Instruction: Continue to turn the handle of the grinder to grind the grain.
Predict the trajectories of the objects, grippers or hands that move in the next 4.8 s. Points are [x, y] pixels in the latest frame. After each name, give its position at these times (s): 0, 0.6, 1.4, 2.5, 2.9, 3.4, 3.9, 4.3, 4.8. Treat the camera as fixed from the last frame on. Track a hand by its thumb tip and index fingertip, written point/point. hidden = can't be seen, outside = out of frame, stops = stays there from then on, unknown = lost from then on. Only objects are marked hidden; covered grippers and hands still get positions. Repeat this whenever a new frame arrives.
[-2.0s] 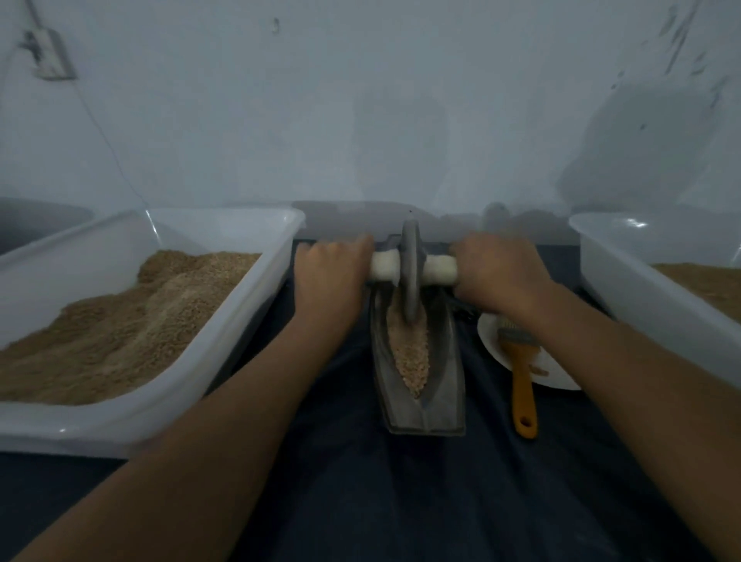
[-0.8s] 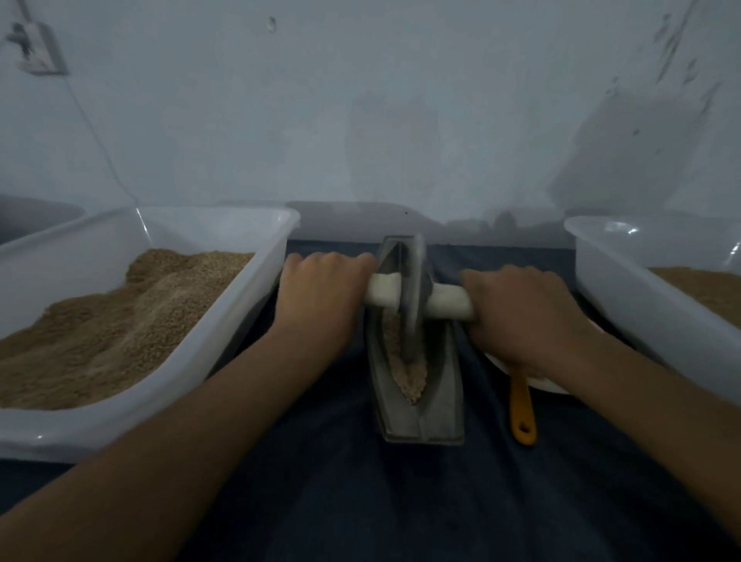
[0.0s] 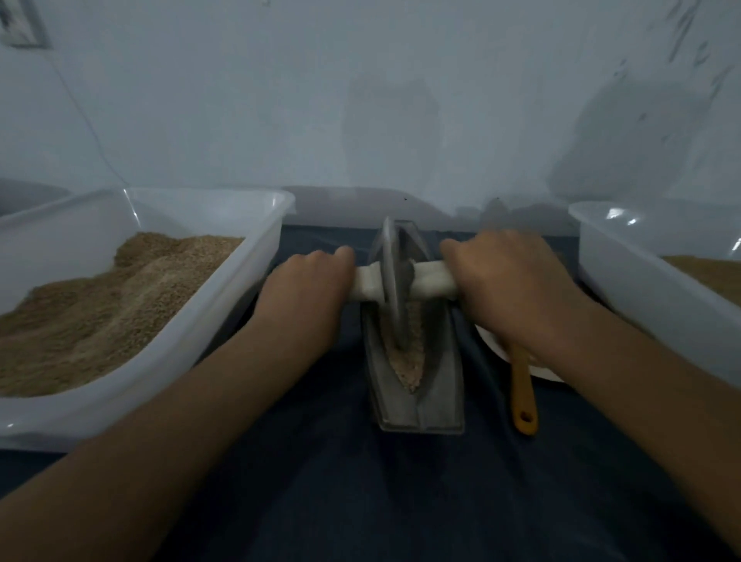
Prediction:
metal grinding wheel with white-wrapped handles: [395, 282] [408, 297] [399, 299] [396, 250] [407, 295] [406, 247] [408, 275] [404, 273] [398, 246]
left hand: [324, 294]/[336, 270] [329, 306]/[345, 279] [323, 314]/[341, 287] [332, 267]/[340, 244] [335, 331]/[349, 288] [355, 252]/[352, 237] [339, 281]/[347, 265] [343, 277]/[353, 257] [345, 250]/[349, 242]
right hand: [466, 291]/[465, 272] [495, 324]/[486, 293] [497, 311]/[484, 281] [450, 255]/[450, 248] [490, 312]/[486, 292] [447, 264]/[451, 250] [463, 286]/[469, 275] [463, 284]/[471, 267] [449, 259]/[452, 247]

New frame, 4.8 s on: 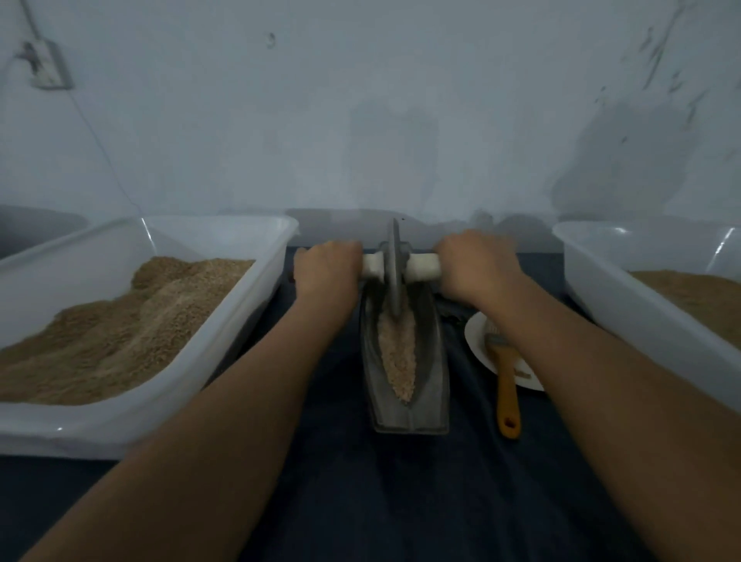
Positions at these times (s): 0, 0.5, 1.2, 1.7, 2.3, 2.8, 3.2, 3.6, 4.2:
metal grinding wheel with white-wrapped handles: [394, 267] [399, 320] [392, 322] [388, 284] [407, 270] [389, 308] [396, 294] [392, 279] [394, 310]
left hand: [345, 271]/[348, 264] [334, 329]/[345, 306] [337, 342]/[344, 314] [342, 290]/[344, 279] [355, 261]/[359, 259] [331, 318]/[340, 303] [340, 301]/[349, 284] [335, 287]/[341, 275] [336, 315]/[352, 294]
right hand: [441, 278]/[444, 266] [469, 326]/[472, 318] [470, 338]/[477, 325] [444, 295]/[448, 284] [439, 295]/[446, 282] [459, 319]/[462, 303] [452, 304]/[456, 283] [444, 290]/[449, 275] [463, 327]/[468, 310]

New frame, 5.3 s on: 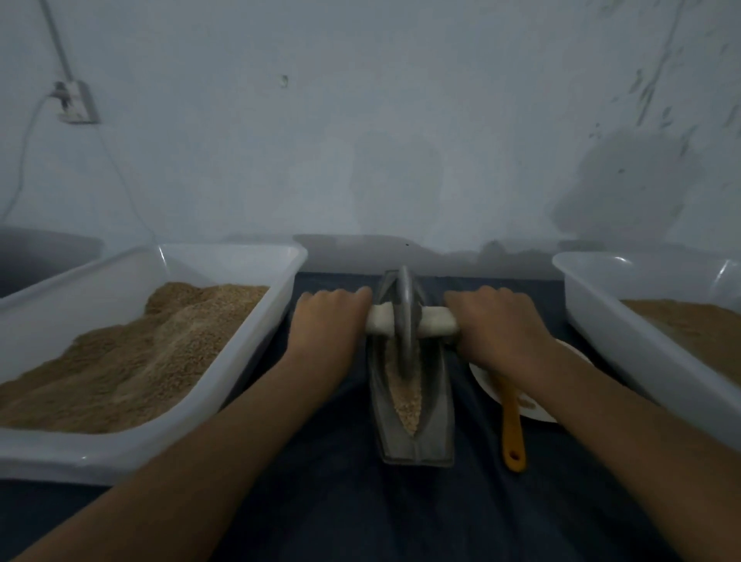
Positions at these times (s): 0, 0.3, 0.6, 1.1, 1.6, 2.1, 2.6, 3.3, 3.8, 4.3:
metal grinding wheel with white-wrapped handles: [406, 320] [403, 346] [403, 296] [398, 331] [398, 320] [403, 295] [405, 345] [407, 306] [396, 317] [393, 306]
left hand: [351, 322]/[358, 304] [339, 360]/[350, 334] [356, 295]/[357, 287] [341, 342]/[348, 324] [348, 330]/[360, 306] [360, 297]/[359, 289] [321, 385]/[353, 332] [363, 297]/[367, 285] [346, 329]/[350, 312] [342, 314]/[348, 308]
right hand: [448, 334]/[456, 316] [474, 363]/[472, 347] [442, 309]/[449, 301] [454, 342]/[456, 326] [446, 329]/[447, 312] [445, 314]/[455, 310] [476, 365]/[471, 343] [448, 334]/[458, 318] [451, 335]/[460, 320] [446, 317]/[453, 311]

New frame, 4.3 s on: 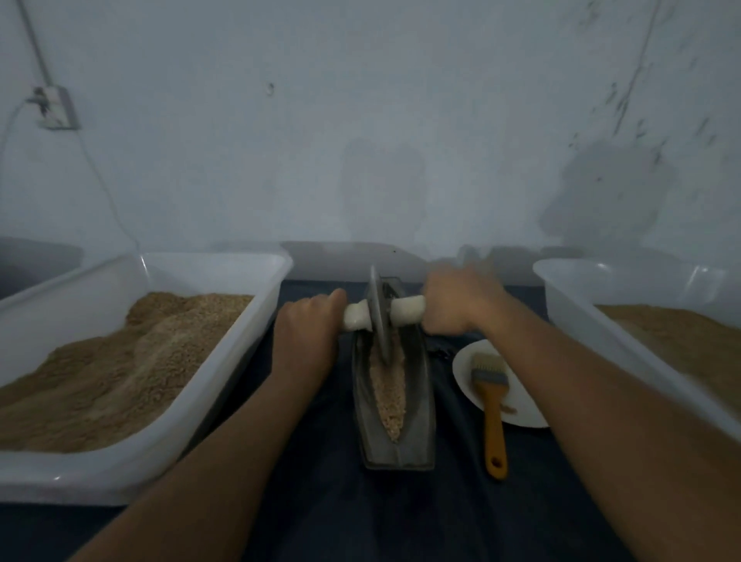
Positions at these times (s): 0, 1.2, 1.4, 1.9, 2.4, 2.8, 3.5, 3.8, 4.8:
metal grinding wheel with white-wrapped handles: [379, 314] [394, 313] [384, 338] [386, 296] [384, 323] [388, 318] [386, 324] [385, 336] [391, 342]
left hand: [328, 322]/[334, 316] [345, 316]/[345, 308] [316, 348]/[328, 343] [349, 315]/[340, 299] [336, 329]/[334, 327] [337, 318]/[336, 314] [326, 329]/[331, 329] [319, 339]/[328, 336] [320, 338]/[330, 340]
right hand: [431, 324]/[438, 318] [433, 339]/[445, 330] [448, 336]/[454, 337] [437, 326]/[445, 313] [435, 338]/[446, 330] [437, 338]/[443, 323] [438, 332]/[441, 320] [455, 320]/[458, 331] [470, 347]/[461, 344]

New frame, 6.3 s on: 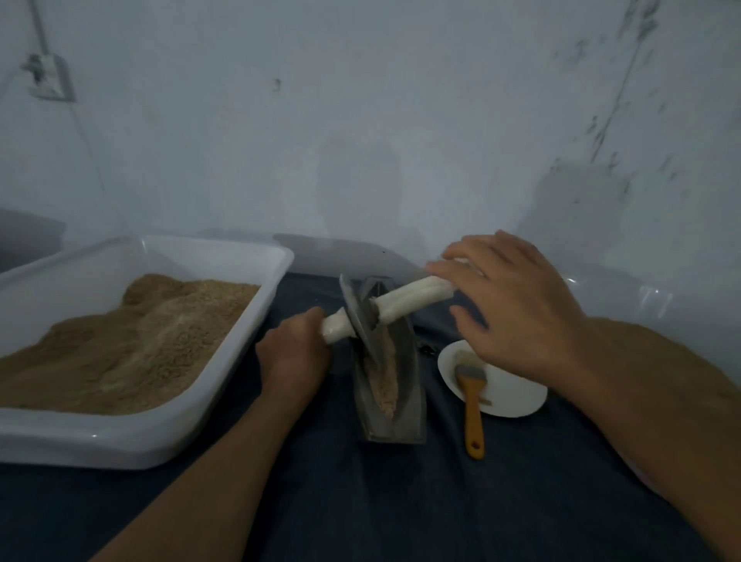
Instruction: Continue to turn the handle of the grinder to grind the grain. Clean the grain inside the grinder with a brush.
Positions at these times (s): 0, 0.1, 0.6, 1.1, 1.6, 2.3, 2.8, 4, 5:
metal grinding wheel with white-wrapped handles: [361, 317] [355, 313] [341, 291] [334, 285] [330, 283] [328, 281] [330, 282] [345, 288] [341, 288]
orange-handled brush: [472, 401] [472, 401] [471, 391] [403, 272] [396, 306] [399, 312] [428, 311] [415, 315] [411, 313]
left hand: [320, 338]/[324, 328] [322, 338]/[320, 331] [315, 334]/[315, 326] [323, 327]/[318, 329] [322, 328]/[317, 326] [325, 327]/[315, 324] [327, 331]/[318, 327] [339, 332]/[328, 338] [332, 333]/[328, 336]
right hand: [460, 307]/[437, 269] [482, 327]/[462, 315] [485, 417]/[465, 395] [419, 260]/[417, 262] [415, 275]/[420, 296] [416, 273]/[426, 294] [448, 243]/[458, 267] [431, 262]/[442, 290] [434, 264]/[435, 288]

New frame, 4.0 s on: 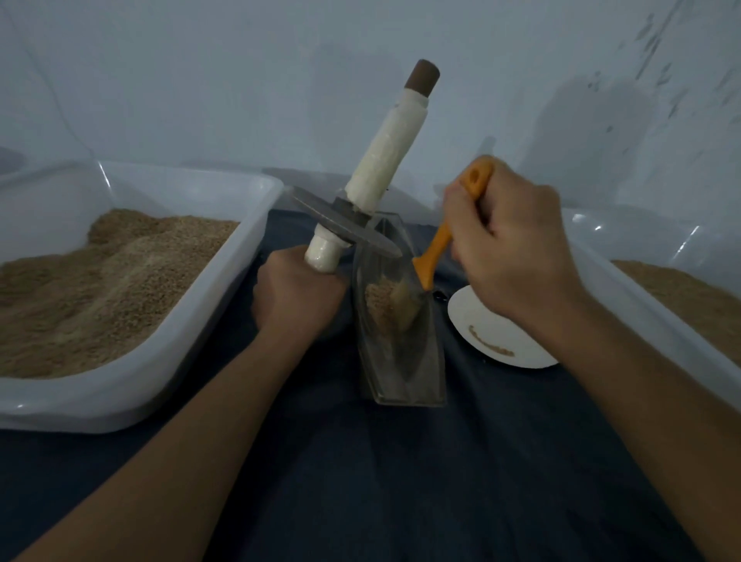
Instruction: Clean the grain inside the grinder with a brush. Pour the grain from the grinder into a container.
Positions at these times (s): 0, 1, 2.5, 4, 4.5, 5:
metal grinding wheel with white-wrapped handles: [345, 221] [340, 221] [329, 215] [381, 231] [423, 215] [401, 221]
orange-handled brush: [435, 250] [430, 249] [438, 218] [506, 351] stops
left hand: [338, 274]/[326, 281] [330, 275]/[325, 279] [326, 272]/[318, 276] [341, 256]/[336, 235] [382, 290]/[375, 313] [376, 303]/[380, 315]
right hand: [457, 181]/[470, 219] [461, 185]/[460, 217] [465, 180]/[461, 203] [435, 229]/[440, 214] [467, 240]/[479, 237] [432, 253]/[449, 252]

